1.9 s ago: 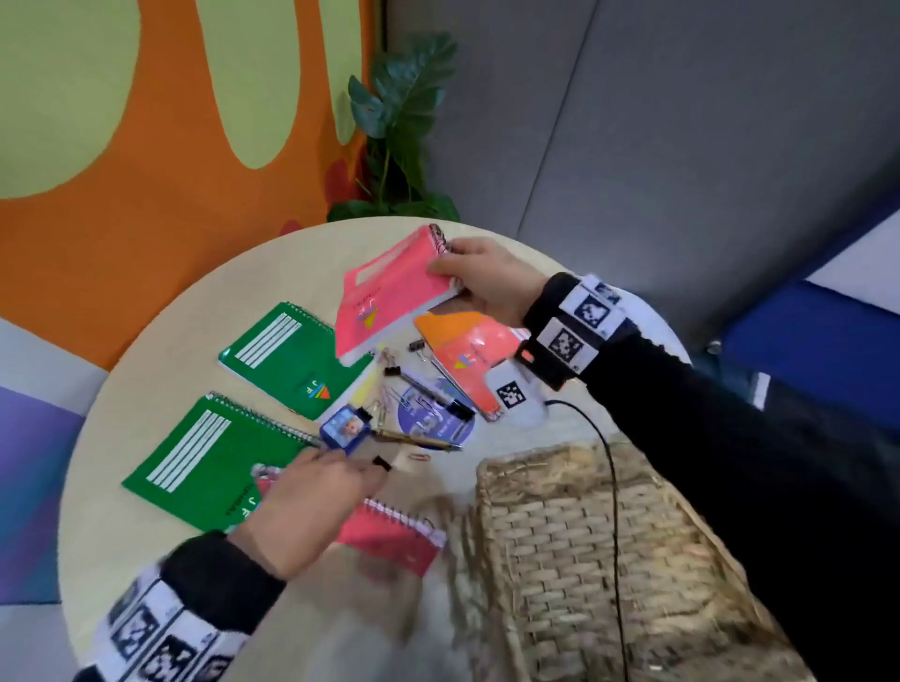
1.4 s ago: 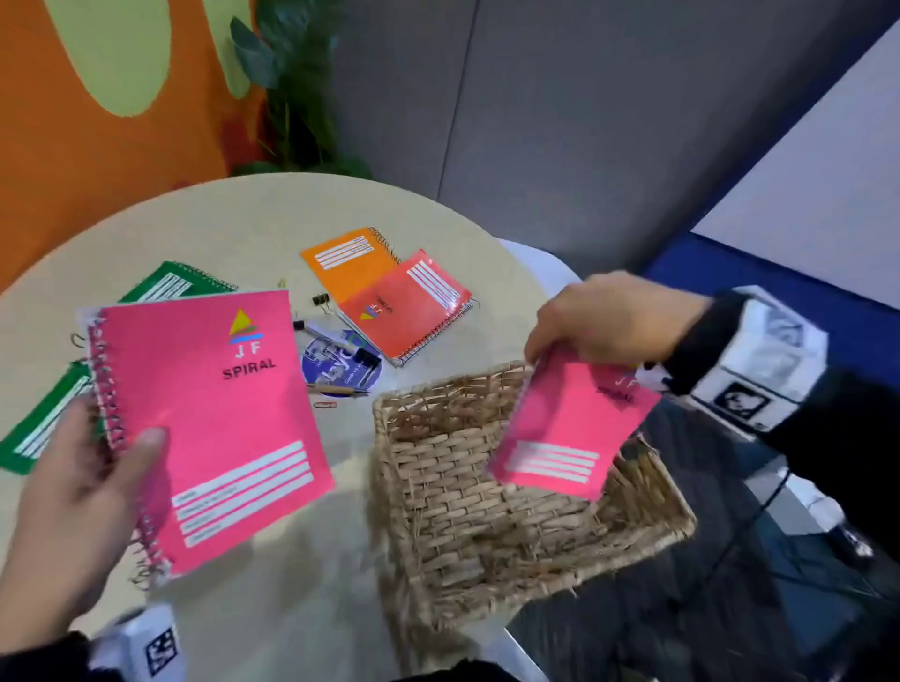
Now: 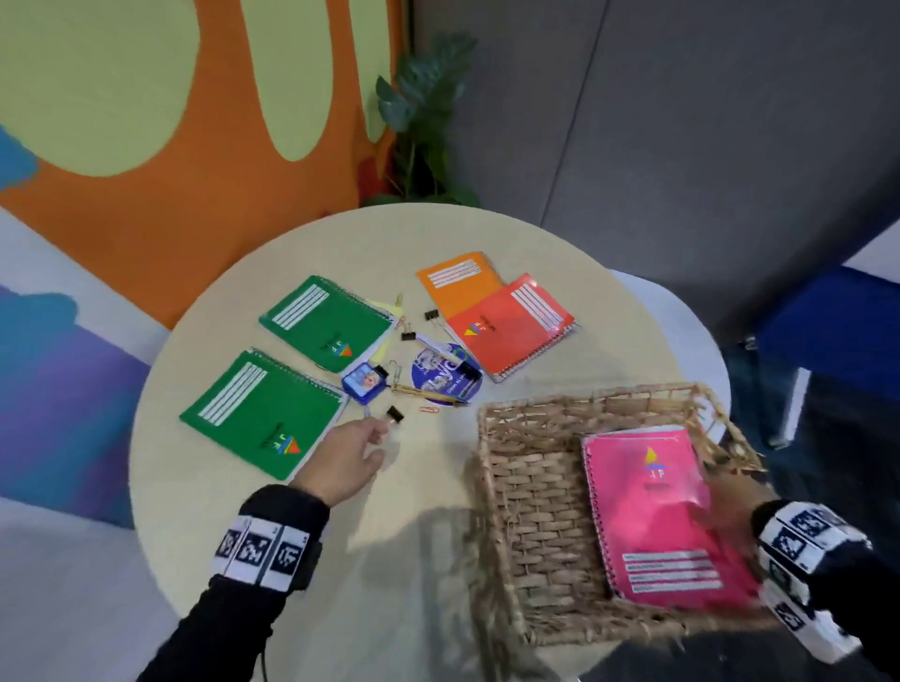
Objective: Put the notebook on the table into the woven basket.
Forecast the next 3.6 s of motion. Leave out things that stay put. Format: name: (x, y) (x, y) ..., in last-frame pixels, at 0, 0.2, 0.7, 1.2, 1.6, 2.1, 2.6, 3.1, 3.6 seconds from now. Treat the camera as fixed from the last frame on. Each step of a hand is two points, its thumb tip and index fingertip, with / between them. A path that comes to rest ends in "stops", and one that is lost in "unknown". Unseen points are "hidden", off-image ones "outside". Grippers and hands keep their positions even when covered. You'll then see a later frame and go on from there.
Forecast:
large pink notebook: (658, 516) (663, 518) (598, 543) stops
large green notebook: (263, 412) (263, 412) (256, 412) (218, 389) (269, 385) (345, 405) (430, 458) (645, 470) (667, 518)
small green notebook: (326, 322) (326, 322) (326, 322) (316, 322) (301, 253) (662, 467) (666, 524) (695, 594) hidden
left hand: (379, 452)/(384, 431) (301, 428)/(313, 392) (276, 421)/(299, 361) (205, 434)/(237, 400) (234, 412)/(236, 383) (327, 400)/(329, 377) (399, 442)/(404, 402) (526, 437)/(534, 397) (428, 385)/(433, 384)
right hand: (689, 509)/(698, 511) (658, 469)/(682, 458) (407, 323)/(417, 321) (360, 327)/(377, 319) (345, 241)/(359, 234) (641, 381)/(593, 402) (602, 449)/(569, 422) (682, 461)/(661, 422) (695, 504)/(707, 485)

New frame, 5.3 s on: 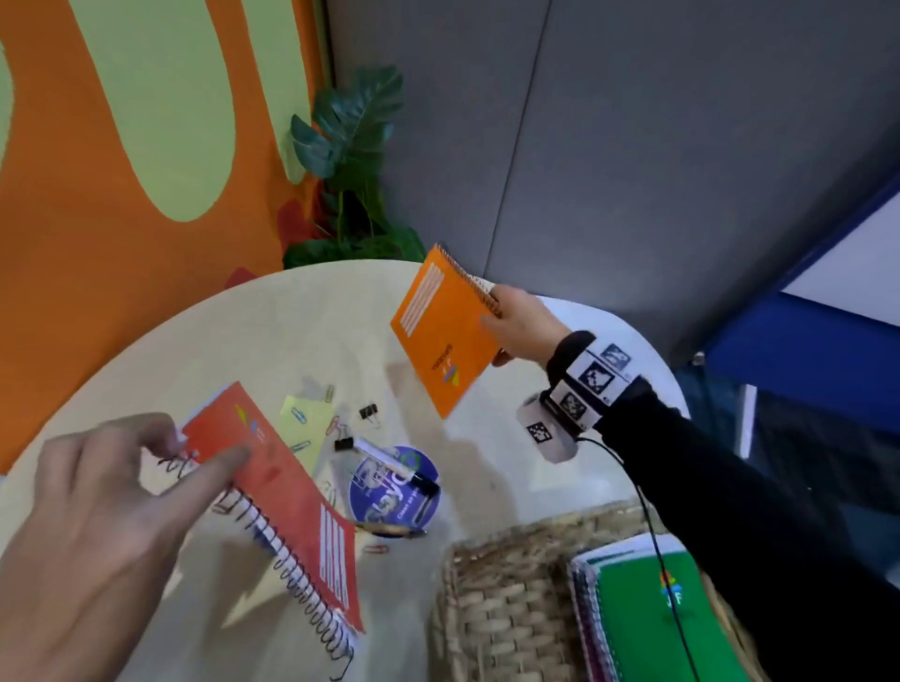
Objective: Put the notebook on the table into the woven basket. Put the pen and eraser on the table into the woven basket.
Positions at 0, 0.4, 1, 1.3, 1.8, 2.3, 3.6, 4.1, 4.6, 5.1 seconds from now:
small orange notebook: (446, 330) (764, 632) outside outside hidden hidden hidden hidden hidden hidden
white marker with black cap: (395, 467) (395, 467) (395, 467) (395, 467) (395, 467) (395, 467) (422, 453) (543, 608) outside outside
wooden pen: (390, 530) (390, 530) (390, 530) (390, 530) (390, 530) (390, 530) (384, 552) (474, 563) (506, 615) (530, 654)
right hand: (488, 318)/(485, 322) (790, 499)/(729, 508) outside/(670, 641) outside/(796, 662) (709, 646)/(714, 650) (640, 581)/(656, 571) (428, 460)/(444, 461) (559, 641)/(540, 582) (600, 667)/outside outside

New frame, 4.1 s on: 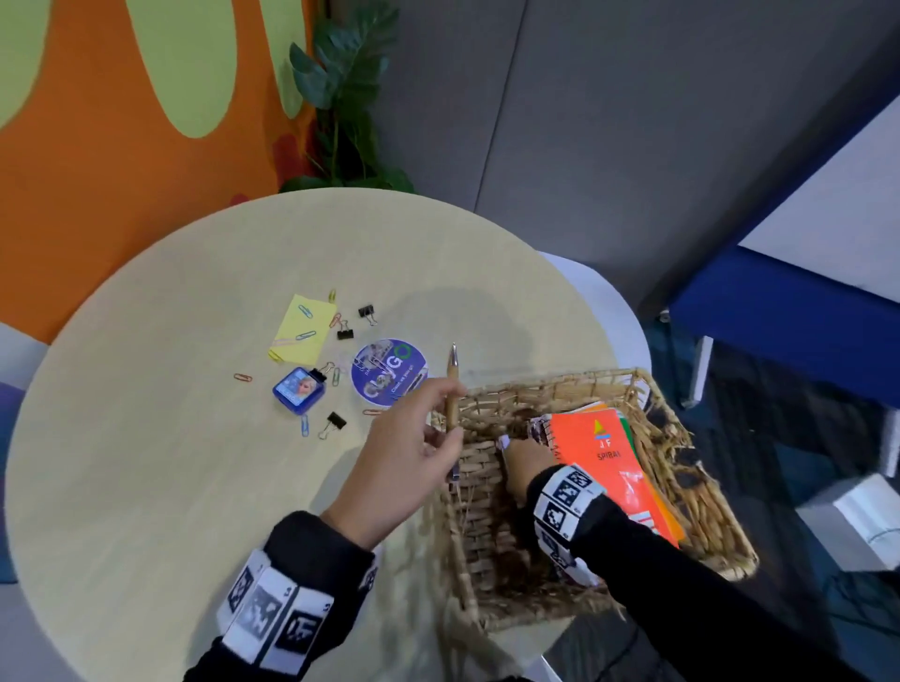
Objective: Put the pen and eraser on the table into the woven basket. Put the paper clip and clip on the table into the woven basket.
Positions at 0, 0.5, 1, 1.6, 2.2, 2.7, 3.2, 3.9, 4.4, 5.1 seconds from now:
white marker with black cap: (505, 447) (516, 488) stops
wooden pen: (453, 394) (480, 450) (500, 493) stops
blue eraser with picture: (298, 389) (298, 389) (298, 389) (305, 384) (282, 489) (334, 465) (465, 436) (468, 454) (470, 464) (470, 464)
black binder clip: (318, 375) (318, 375) (318, 375) (318, 375) (353, 370) (395, 365) (436, 437) (480, 514) stops
left hand: (459, 426)/(474, 395) (501, 462)/(495, 478) (517, 463)/(515, 472) (313, 401)/(284, 370) (299, 507)/(281, 467) (343, 493)/(329, 444) (476, 466)/(465, 404) (468, 503)/(462, 452) (388, 378)/(384, 373) (343, 432)/(354, 425)
right hand: (516, 468)/(504, 435) (544, 470)/(572, 482) (576, 498)/(587, 500) (416, 351)/(413, 348) (319, 382)/(302, 367) (400, 376)/(387, 367) (484, 513)/(469, 496) (566, 508)/(564, 480) (532, 433)/(529, 428) (363, 312)/(357, 296)

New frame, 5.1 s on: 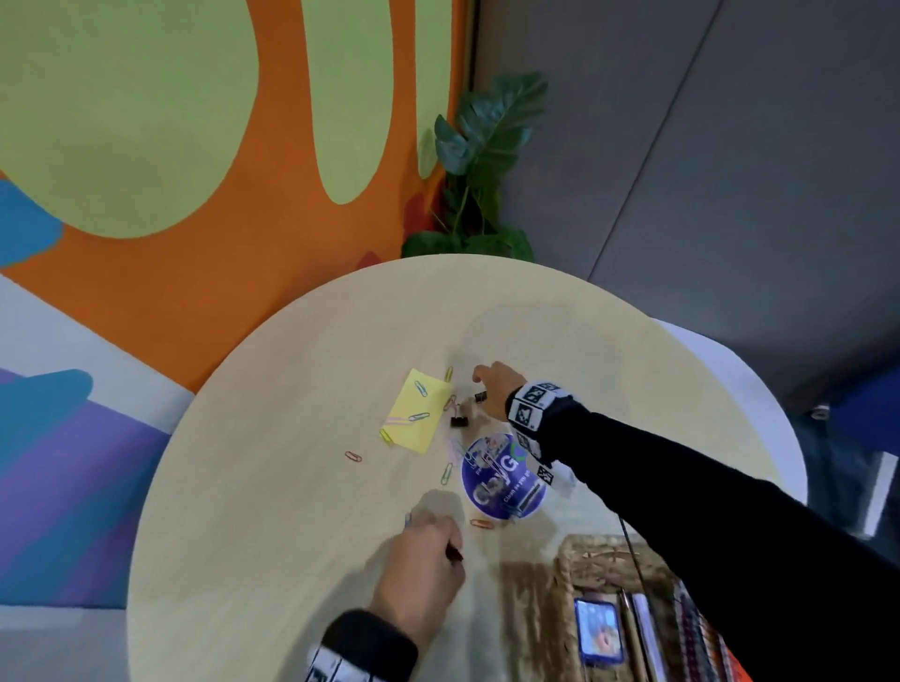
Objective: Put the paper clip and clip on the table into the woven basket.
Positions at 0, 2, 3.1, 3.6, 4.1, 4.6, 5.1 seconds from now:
black binder clip: (458, 420) (458, 420) hidden (515, 430) hidden hidden hidden
left hand: (452, 556)/(463, 546) (677, 681)/outside (402, 513)/(414, 530) (436, 533)/(435, 543) (572, 673)/(581, 674) outside outside
right hand: (481, 401)/(476, 381) outside (443, 413)/(459, 408) (520, 449)/(521, 445) outside/(619, 671) (733, 655)/(734, 639) outside

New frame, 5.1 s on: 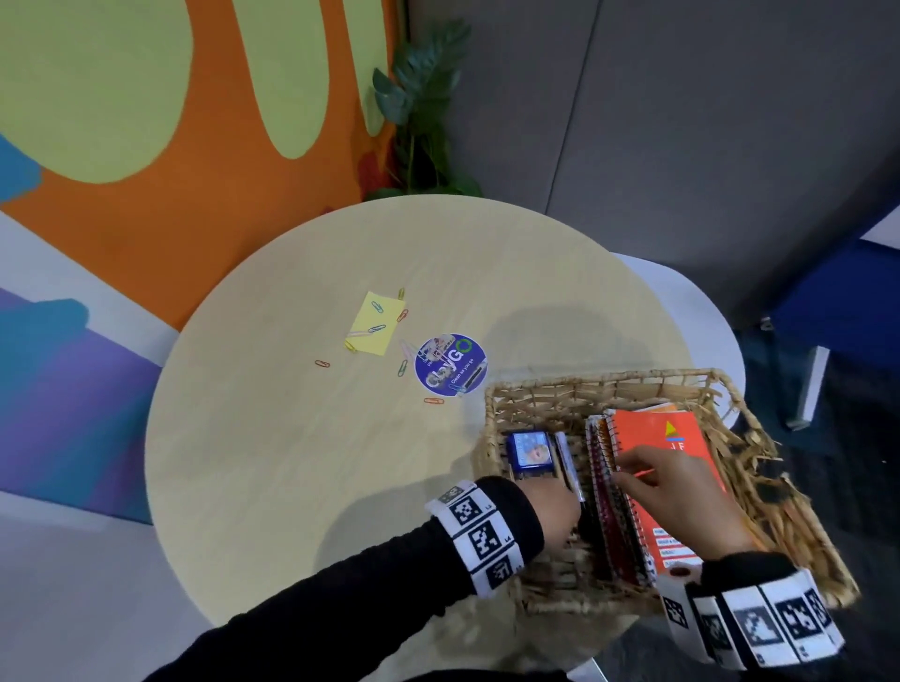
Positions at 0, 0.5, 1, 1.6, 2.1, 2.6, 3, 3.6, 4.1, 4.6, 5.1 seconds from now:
red paper clip: (322, 363) (323, 361) (324, 360) (351, 434) (439, 465) (473, 496) hidden hidden hidden hidden hidden
left hand: (552, 522)/(540, 526) (328, 367)/(330, 365) (321, 366)/(323, 369) (355, 450)/(355, 444) (438, 472)/(438, 470) (472, 498)/(477, 497) (534, 511)/(540, 525) (543, 469)/(529, 483) (352, 330)/(351, 324) (356, 340)/(354, 341) (352, 333)/(349, 334)
right hand: (616, 474)/(614, 466) (442, 332)/(435, 336) (349, 332)/(353, 338) (362, 326)/(364, 328) (531, 506)/(528, 509) (531, 505)/(538, 497) (604, 473)/(600, 470) (590, 474)/(583, 474) (438, 302)/(433, 307) (376, 320)/(377, 321) (391, 318)/(394, 316)

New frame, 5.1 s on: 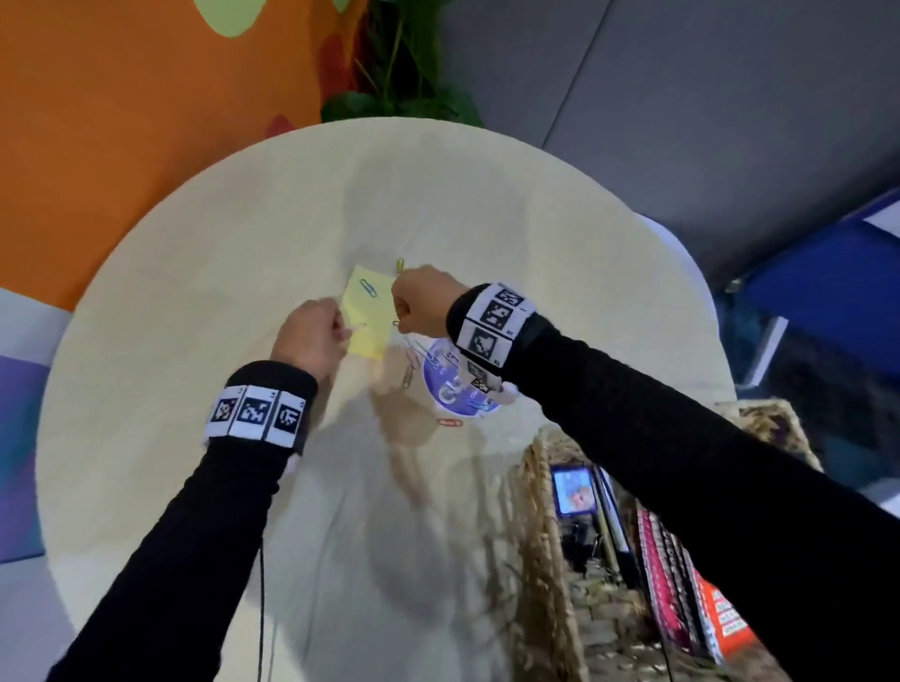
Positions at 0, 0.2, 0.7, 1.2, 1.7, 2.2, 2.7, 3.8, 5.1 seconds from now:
pink paper clip: (354, 329) (378, 358) (611, 579) hidden hidden hidden hidden hidden hidden
blue paper clip: (397, 323) (506, 421) hidden hidden hidden hidden hidden hidden hidden
light blue paper clip: (368, 288) (368, 288) (368, 288) (368, 288) (368, 288) (367, 289) (373, 295) (477, 354) hidden
left hand: (342, 331)/(336, 330) (369, 355)/(362, 353) (603, 607)/(612, 619) (598, 603)/(617, 644) (584, 493)/(582, 487) (362, 284)/(364, 274) (363, 291)/(368, 282) (475, 363)/(483, 365) (453, 422)/(451, 413)
right hand: (403, 322)/(406, 317) (536, 435)/(525, 428) (601, 579)/(591, 562) (727, 621)/(719, 609) (701, 609)/(715, 613) (486, 300)/(480, 299) (412, 300)/(413, 302) (607, 575)/(600, 578) (711, 584)/(700, 571)

